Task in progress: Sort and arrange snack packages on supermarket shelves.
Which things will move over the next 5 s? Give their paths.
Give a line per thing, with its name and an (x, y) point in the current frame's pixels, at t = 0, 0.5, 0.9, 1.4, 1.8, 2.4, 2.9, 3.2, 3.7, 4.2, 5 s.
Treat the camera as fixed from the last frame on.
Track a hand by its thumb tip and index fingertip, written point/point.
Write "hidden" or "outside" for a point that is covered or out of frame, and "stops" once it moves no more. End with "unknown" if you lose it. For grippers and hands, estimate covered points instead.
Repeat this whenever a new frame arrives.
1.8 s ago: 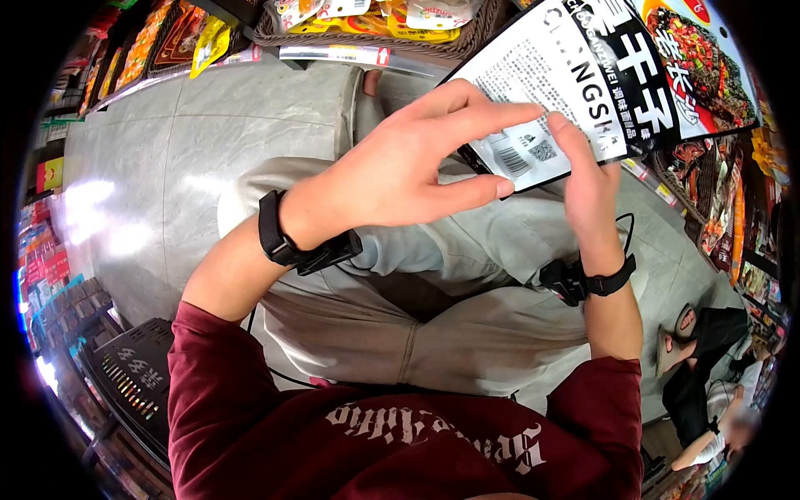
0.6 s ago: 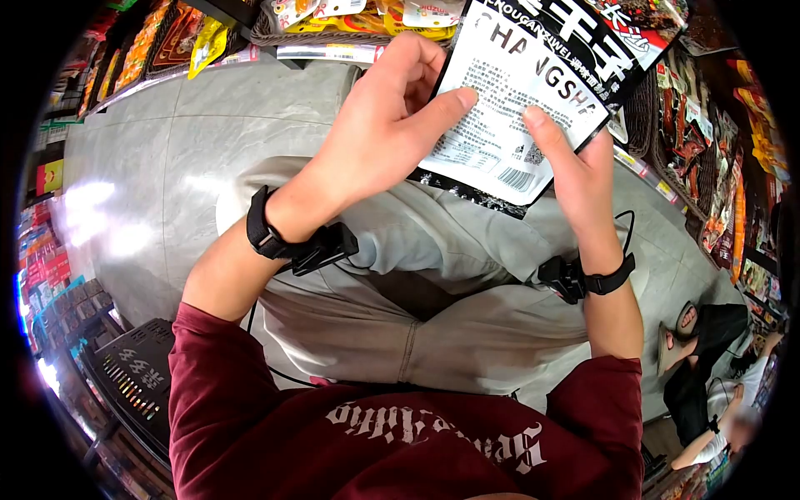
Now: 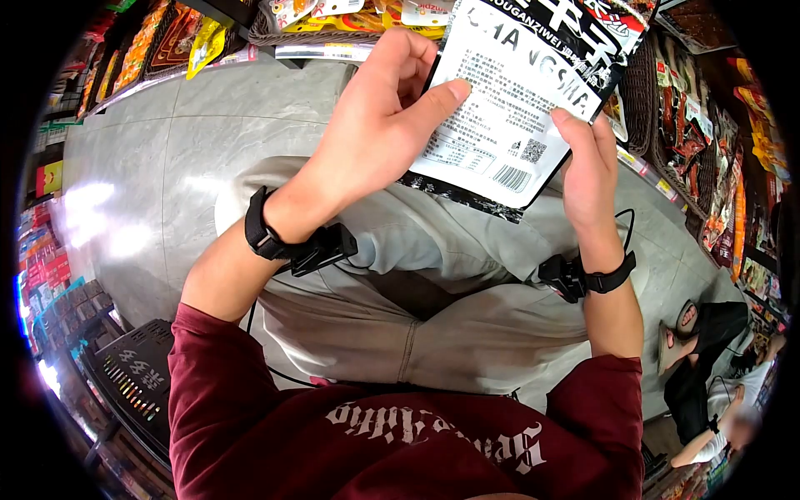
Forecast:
left hand: (458, 92)/(441, 77) (458, 93)/(441, 77) (463, 93)/(441, 72) (461, 89)/(442, 66) (459, 88)/(439, 64) (461, 91)/(440, 65) (462, 92)/(441, 66) (456, 92)/(442, 67) (454, 93)/(442, 65) (453, 93)/(441, 65) (452, 112)/(449, 64)
right hand: (557, 113)/(541, 93) (556, 114)/(539, 99) (555, 112)/(539, 96) (548, 110)/(538, 90) (520, 123)/(528, 91) (517, 124)/(527, 92) (523, 119)/(528, 89) (529, 116)/(529, 88) (532, 114)/(528, 87) (538, 120)/(533, 92) (540, 116)/(537, 80)

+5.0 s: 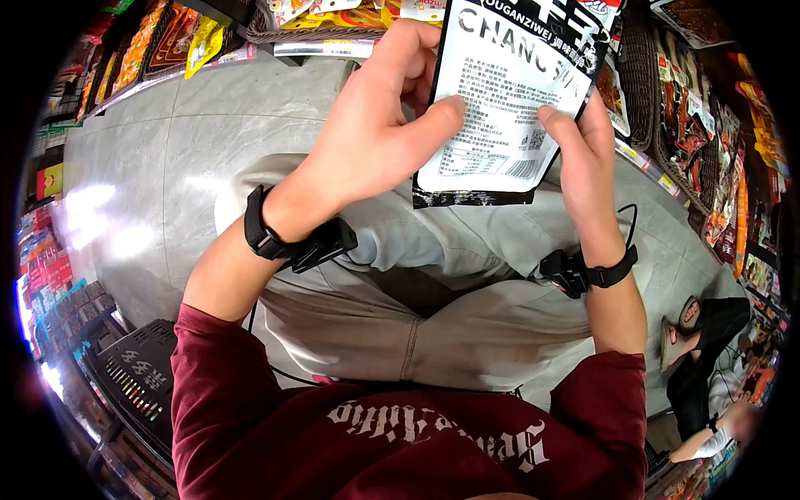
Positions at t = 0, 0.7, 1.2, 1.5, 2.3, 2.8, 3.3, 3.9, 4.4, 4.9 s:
left hand: (452, 107)/(449, 59) (455, 112)/(447, 63) (450, 109)/(446, 61) (450, 107)/(446, 59) (437, 170)/(473, 114) (461, 104)/(452, 54) (477, 119)/(460, 69) (483, 134)/(466, 73) stops

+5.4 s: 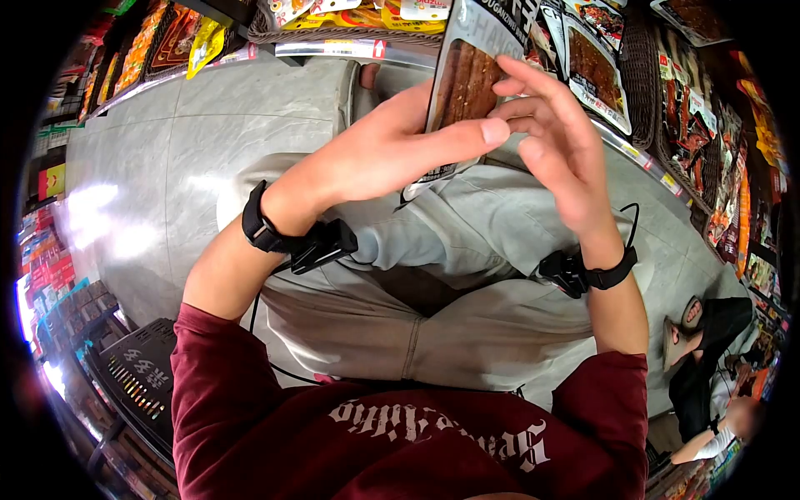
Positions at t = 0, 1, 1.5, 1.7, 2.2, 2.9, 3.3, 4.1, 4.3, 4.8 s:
black and white Changsha snack packet: (475, 69) (556, 72) (543, 83) (545, 84) (546, 82) (543, 83) (544, 84) (538, 82) (537, 72) (643, 86)
left hand: (495, 132)/(495, 108) (472, 123)/(477, 70) (464, 115)/(463, 103) (462, 117)/(462, 107) (463, 117)/(462, 109) (467, 122)/(464, 114) (472, 129)/(466, 120) (477, 140)/(468, 120) (479, 137)/(467, 109) (547, 202)/(550, 189)
right hand: (516, 143)/(507, 72) (537, 102)/(536, 81) (567, 92)/(557, 74) (568, 91)/(557, 73) (567, 92)/(556, 76) (567, 92)/(555, 76) (568, 92)/(552, 77) (561, 93)/(546, 79) (556, 84)/(555, 58) (595, 142)/(593, 86)

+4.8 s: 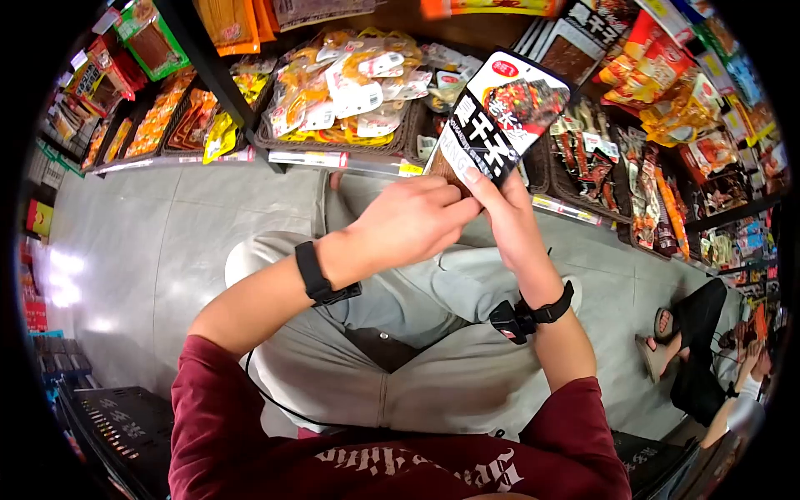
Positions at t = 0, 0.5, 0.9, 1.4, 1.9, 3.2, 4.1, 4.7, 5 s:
black and white Changsha snack packet: (492, 131) (511, 183) (490, 179) (494, 185) (502, 176) (605, 78) (596, 82) (583, 87) (582, 83)
left hand: (457, 224)/(455, 212) (214, 266)/(209, 256) (294, 415)/(302, 401) (325, 421)/(313, 401) (302, 403)/(282, 408) (626, 78)/(662, 47) (645, 97)/(677, 58) (632, 79)/(646, 38) (621, 88)/(643, 45)
right hand: (469, 172)/(468, 145) (532, 195)/(529, 180) (507, 198)/(507, 180) (514, 201)/(513, 186) (522, 193)/(521, 175) (620, 89)/(618, 79) (610, 87)/(606, 74) (606, 95)/(600, 83) (605, 93)/(601, 79)

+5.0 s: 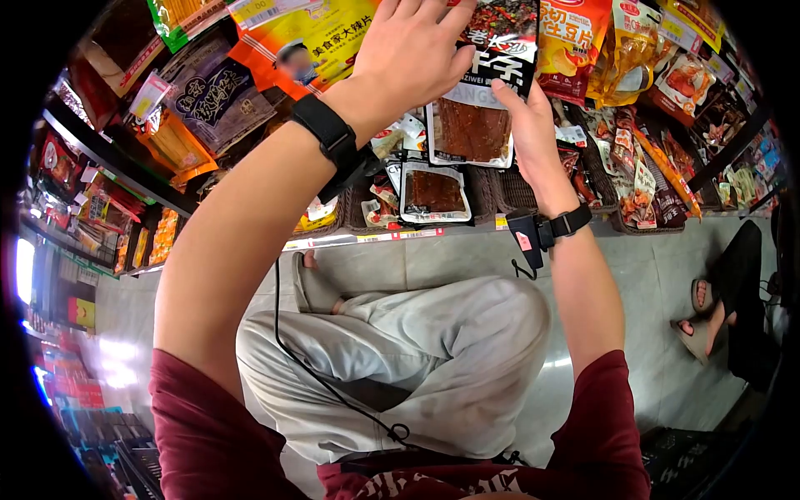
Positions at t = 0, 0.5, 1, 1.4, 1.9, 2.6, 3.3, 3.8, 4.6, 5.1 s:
black and white Changsha snack packet: (482, 82) (489, 59) (497, 56) (492, 60) (493, 65) (463, 43) (386, 96) stops
clear chicken foot snack pack: (383, 142) (383, 142) hidden hidden hidden hidden (395, 143) (402, 128) (382, 230) (379, 236)
left hand: (454, 76)/(443, 12) (456, 50)/outside (462, 45)/outside (462, 59)/outside (468, 63)/outside (431, 54)/(427, 0) (320, 226)/(320, 215) (318, 234)/(315, 223) (376, 260)/(368, 263) (354, 250)/(355, 266)
right hand: (493, 82)/(488, 69) (498, 64)/(494, 49) (499, 55)/(492, 41) (498, 58)/(491, 48) (504, 62)/(495, 52) (484, 101)/(501, 88) (392, 177)/(397, 161) (388, 132)/(391, 122) (377, 232)/(374, 218) (376, 225)/(369, 212)

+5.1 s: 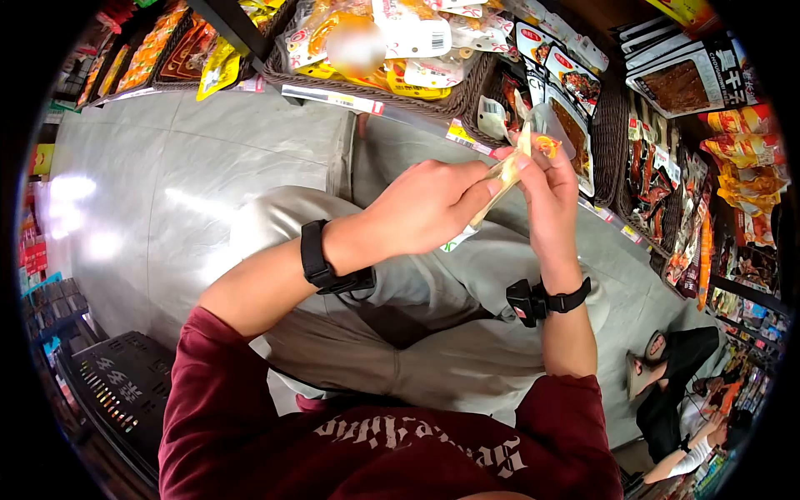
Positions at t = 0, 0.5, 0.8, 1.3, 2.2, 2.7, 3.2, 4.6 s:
clear chicken foot snack pack: (510, 172) (533, 175) (522, 193) (500, 165) (504, 167) (503, 173) (500, 169) (534, 153)
left hand: (492, 186)/(469, 198) (503, 192)/(504, 194) (504, 218)/(508, 211) (492, 187)/(485, 173) (490, 181)/(478, 172) (492, 186)/(472, 183) (491, 185)/(473, 180) (484, 187)/(482, 183)
right hand: (518, 160)/(514, 136) (552, 169)/(556, 138) (543, 168)/(544, 137) (507, 175)/(501, 156) (509, 180)/(507, 173) (508, 186)/(508, 179) (503, 185)/(506, 175) (536, 167)/(541, 153)

